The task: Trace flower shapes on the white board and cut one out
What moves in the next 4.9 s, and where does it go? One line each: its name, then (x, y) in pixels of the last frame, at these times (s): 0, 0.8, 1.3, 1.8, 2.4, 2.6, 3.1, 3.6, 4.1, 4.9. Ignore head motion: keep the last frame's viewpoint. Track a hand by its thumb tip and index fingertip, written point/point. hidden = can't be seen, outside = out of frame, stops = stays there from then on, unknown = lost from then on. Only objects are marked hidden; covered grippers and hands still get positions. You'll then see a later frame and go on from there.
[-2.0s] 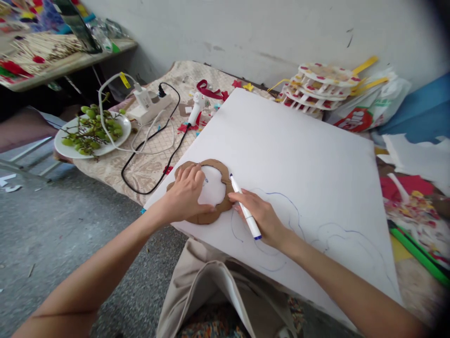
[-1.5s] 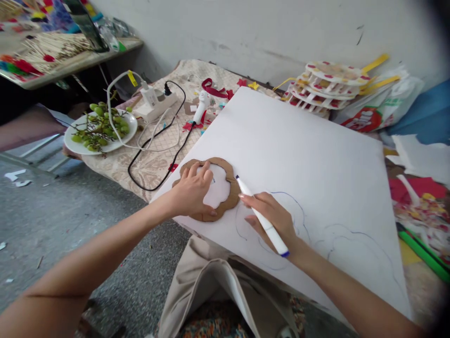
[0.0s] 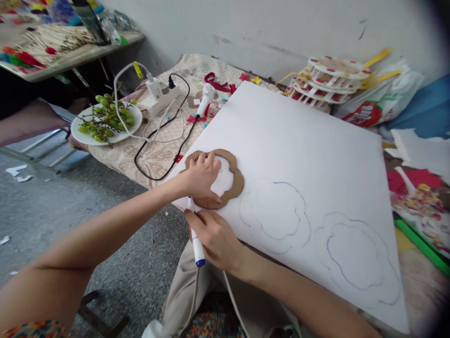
white marker with blue end: (195, 235) (196, 237) (210, 245) (234, 238) (262, 214) (267, 206) (268, 203) (279, 197) (254, 140) (181, 138)
right hand: (193, 230)/(184, 213) (195, 231)/(186, 213) (204, 238)/(194, 222) (226, 237)/(213, 225) (251, 219)/(239, 212) (255, 212)/(243, 205) (256, 208)/(247, 202) (265, 199)/(256, 194) (238, 143)/(237, 145) (178, 144)/(180, 147)

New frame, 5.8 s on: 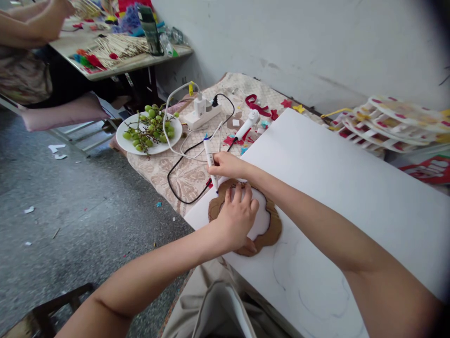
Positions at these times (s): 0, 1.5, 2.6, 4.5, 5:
white marker with blue end: (211, 164) (242, 154) (317, 164) (184, 188) (176, 207)
right hand: (209, 171)/(215, 172) (237, 156)/(245, 161) (297, 160)/(302, 160) (192, 194)/(193, 194) (187, 207)/(187, 208)

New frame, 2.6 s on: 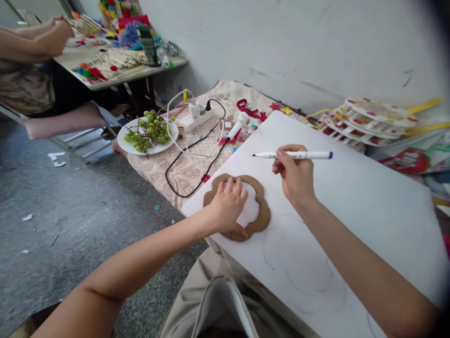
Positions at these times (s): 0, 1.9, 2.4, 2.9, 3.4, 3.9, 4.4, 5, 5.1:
white marker with blue end: (293, 155) (180, 182) (173, 199) (209, 168) (296, 241) (272, 239) (230, 256) (221, 241) (219, 240)
right hand: (277, 152)/(282, 152) (187, 187)/(189, 187) (183, 198)/(183, 200) (193, 177)/(197, 180) (280, 235)/(279, 218) (264, 239)/(259, 222) (220, 248)/(211, 234) (213, 237)/(205, 224) (211, 235)/(203, 224)

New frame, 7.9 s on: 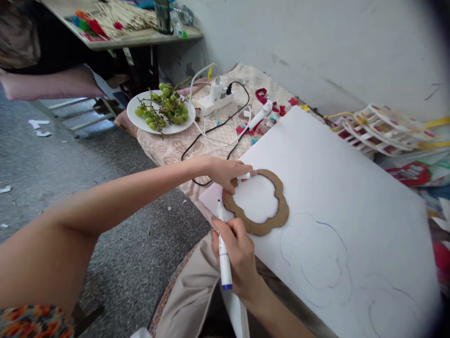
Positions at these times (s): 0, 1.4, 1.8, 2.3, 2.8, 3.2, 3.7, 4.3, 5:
white marker with blue end: (223, 245) (216, 237) (221, 247) (237, 259) (251, 270) (290, 284) (277, 204) (262, 216) (273, 215)
right hand: (217, 233)/(212, 221) (218, 226)/(210, 216) (223, 235)/(213, 225) (234, 245)/(224, 236) (245, 254)/(233, 245) (272, 265)/(261, 259) (261, 198)/(258, 194) (250, 204)/(247, 200) (259, 216)/(251, 212)

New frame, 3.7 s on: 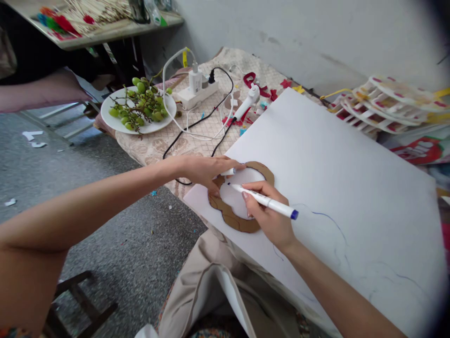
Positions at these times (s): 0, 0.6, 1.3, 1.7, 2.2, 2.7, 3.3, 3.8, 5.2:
white marker with blue end: (263, 200) (247, 214) (259, 212) (271, 216) (275, 222) (287, 215) (293, 194) (289, 186) (265, 172)
small white marker cap: (228, 171) (229, 171) (228, 172) (227, 172) (235, 180) (234, 180) (234, 181) (234, 181) (231, 172)
left hand: (217, 195)/(244, 168) (216, 195)/(245, 169) (218, 195)/(247, 169) (218, 195)/(247, 169) (229, 217)/(248, 171) (226, 215)/(247, 175) (225, 214)/(237, 184) (225, 215)/(238, 184) (225, 206)/(248, 172)
right hand: (246, 195)/(244, 191) (235, 202)/(231, 198) (245, 214)/(237, 210) (256, 218)/(247, 214) (261, 224)/(252, 220) (275, 225)/(263, 221) (287, 209)/(273, 209) (279, 197)/(272, 199) (255, 179)/(251, 173)

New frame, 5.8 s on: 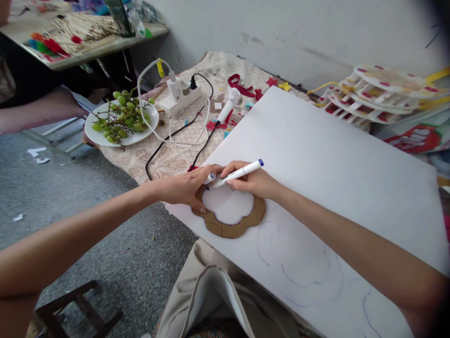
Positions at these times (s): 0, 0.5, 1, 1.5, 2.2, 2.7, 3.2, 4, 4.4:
white marker with blue end: (236, 175) (237, 169) (232, 168) (232, 164) (227, 158) (231, 155) (245, 161) (256, 159) (264, 164)
left hand: (205, 213)/(224, 178) (204, 213)/(220, 178) (205, 212)/(212, 183) (204, 212)/(219, 177) (205, 213)/(217, 177) (205, 212)/(219, 174) (205, 211)/(225, 171) (205, 211)/(228, 171) (204, 211)/(228, 173)
right hand: (227, 185)/(224, 179) (229, 179)/(225, 175) (224, 179)/(221, 175) (226, 175)/(222, 170) (222, 172)/(219, 166) (222, 168)/(224, 162) (233, 169)/(239, 166) (244, 168)/(250, 165) (251, 170)/(257, 170)

